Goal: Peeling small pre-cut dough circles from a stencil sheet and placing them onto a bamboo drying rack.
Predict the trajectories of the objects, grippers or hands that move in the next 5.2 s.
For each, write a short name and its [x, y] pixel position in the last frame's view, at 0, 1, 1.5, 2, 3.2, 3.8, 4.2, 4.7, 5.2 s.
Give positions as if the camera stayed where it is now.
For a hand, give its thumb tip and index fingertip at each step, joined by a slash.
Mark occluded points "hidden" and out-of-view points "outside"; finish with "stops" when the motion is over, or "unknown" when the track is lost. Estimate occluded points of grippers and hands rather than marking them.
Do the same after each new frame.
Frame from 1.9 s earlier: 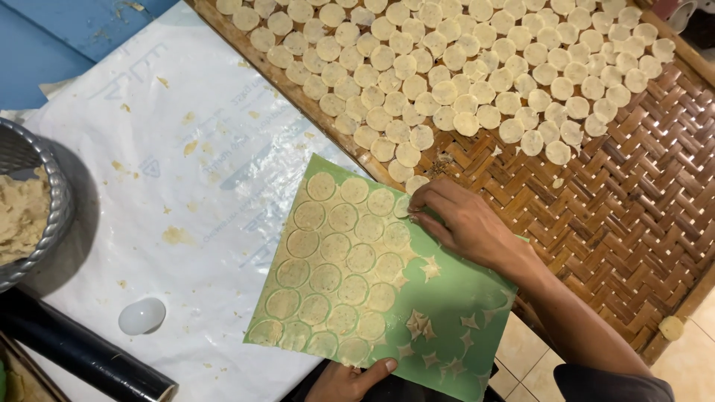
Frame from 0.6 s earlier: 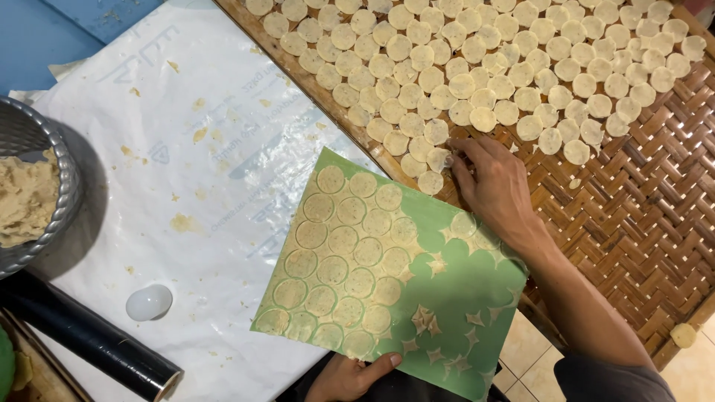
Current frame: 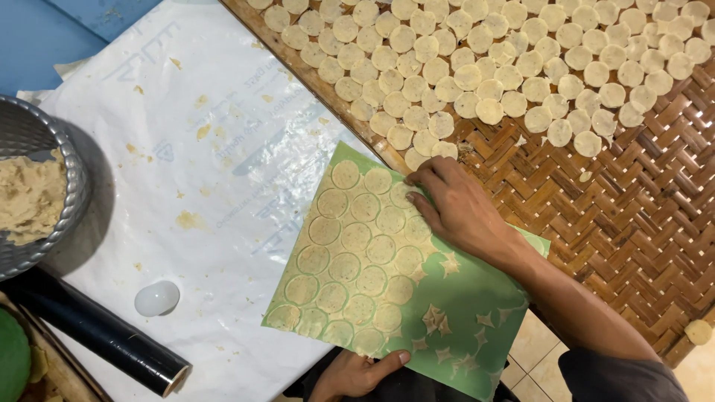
green stencil sheet: [402, 274] [401, 272] [399, 271] [401, 274] [413, 276] [411, 275] [412, 275] [414, 275] [418, 276]
small dough circle: [402, 194] [402, 192] [433, 175] [457, 134] [458, 140] stops
small dough circle: [378, 181] [377, 178] [375, 176] [377, 178] [397, 182] [420, 182] [481, 138] [484, 139] [482, 145]
small dough circle: [346, 174] [346, 172] [343, 170] [346, 173] [364, 172] [362, 170] [363, 171] [368, 171] [369, 171]
small dough circle: [365, 207] [365, 204] [363, 203] [365, 206] [381, 208] stops
small dough circle: [333, 203] [332, 200] [330, 199] [333, 201] [348, 202] [347, 199] [348, 200] stops
small dough circle: [391, 220] [390, 218] [388, 216] [390, 218] [406, 222] [404, 220] [404, 221] [407, 221] hidden
small dough circle: [355, 237] [355, 234] [353, 234] [355, 236] [369, 237] [367, 235] [368, 236] stops
small dough circle: [417, 228] [416, 226] [414, 224] [416, 227] hidden [429, 229] [429, 231] [432, 230] hidden
right hand: [409, 195]/[410, 182] [407, 192]/[406, 183] [446, 171]/[446, 165] [469, 131]/[471, 122] [404, 181]/[401, 174] [430, 179]/[426, 172] [490, 136]/[495, 126] [470, 155]/[479, 141] [391, 186]/[372, 155]

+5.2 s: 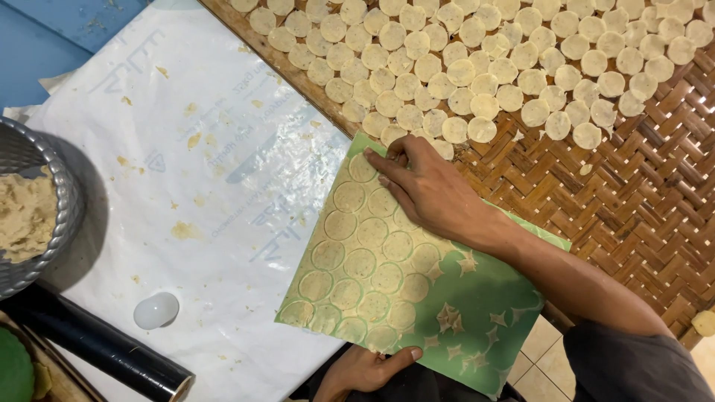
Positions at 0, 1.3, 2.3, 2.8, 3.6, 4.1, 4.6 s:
small dough circle: [363, 168] [503, 122] [510, 126] stops
small dough circle: [382, 202] [384, 202] [390, 204] [390, 207] [450, 200] [457, 201] [456, 193]
small dough circle: [350, 198] [354, 197] [359, 198] [361, 198] stops
right hand: [387, 181]/[366, 150] [519, 118]/[522, 115] [394, 212]/[401, 197] [394, 214]/[397, 211] [466, 199]/[461, 192] [466, 192]/[468, 189] [461, 198]/[461, 185]

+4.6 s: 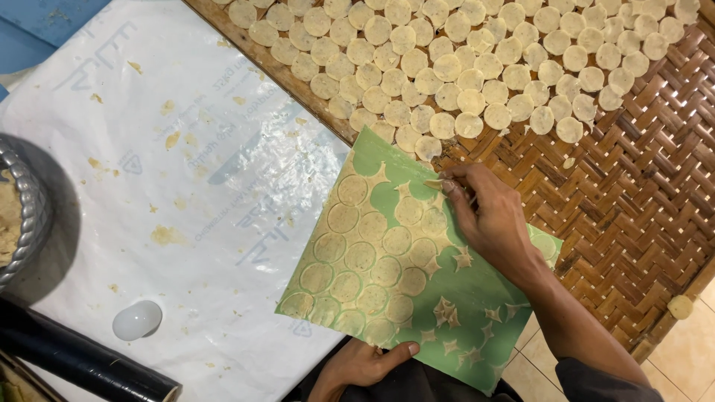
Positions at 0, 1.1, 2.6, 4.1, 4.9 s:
small dough circle: [445, 184] [449, 153] stops
right hand: [449, 188]/[448, 176] [456, 144]/[463, 136] [372, 198]/[382, 191] [385, 180]/[385, 173] [359, 194]/[359, 184]

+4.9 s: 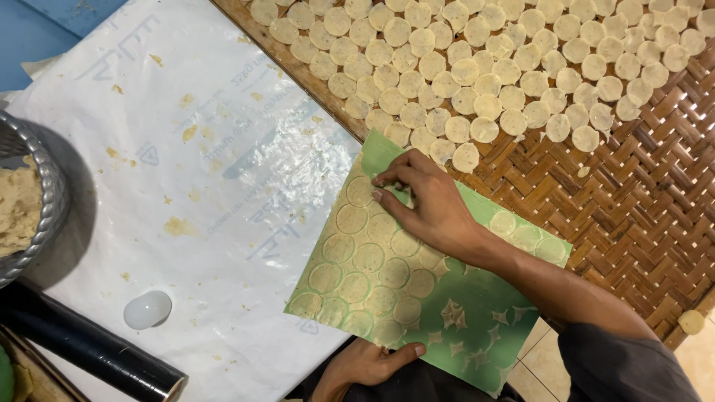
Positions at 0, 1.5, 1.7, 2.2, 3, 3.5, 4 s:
small dough circle: [362, 192] [364, 192] [367, 193] [383, 212] [489, 157] stops
right hand: [375, 194]/[375, 184] [371, 195]/[379, 176] [374, 194]/[380, 186] [394, 219]/[394, 207] [504, 157]/[507, 150] [425, 224]/[433, 201] [431, 217]/[433, 212]

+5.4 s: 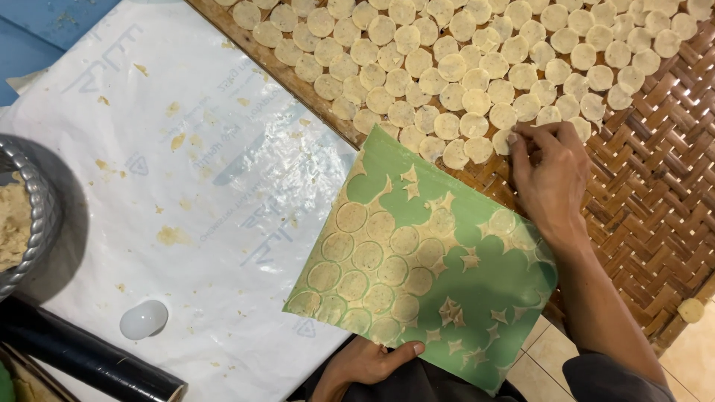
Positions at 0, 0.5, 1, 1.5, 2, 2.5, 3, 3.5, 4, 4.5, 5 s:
small dough circle: [381, 226] [382, 226] [400, 239] [406, 221] [508, 162] [527, 143] stops
right hand: [514, 138]/[520, 130] [392, 239]/[394, 207] [383, 237]/[391, 235] [418, 226]/[420, 208] [521, 163]/[527, 152] [532, 145]/[552, 126] [447, 215]/[450, 187] [450, 200]/[444, 184] [439, 228]/[446, 210] [448, 228]/[453, 221] [448, 232]/[447, 228]

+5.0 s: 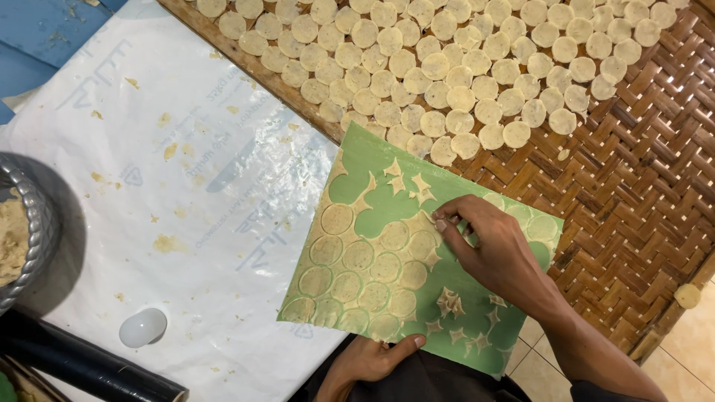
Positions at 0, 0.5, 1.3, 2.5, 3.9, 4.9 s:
green stencil sheet: [420, 255] [420, 256] [424, 259] [420, 257] [418, 257] [374, 273]
small dough circle: [440, 222] [444, 223] hidden hidden [542, 139] [549, 138]
left hand: [421, 337]/[422, 307] [422, 338]/[420, 306] [424, 342]/[421, 308] [421, 339]/[422, 313] [415, 342]/[418, 322] [386, 354]/[379, 338]
right hand: [440, 224]/[439, 220] [442, 225]/[438, 218] [445, 228]/[428, 218] [475, 233]/[440, 207] [552, 139]/[561, 125] [454, 221]/[461, 216]

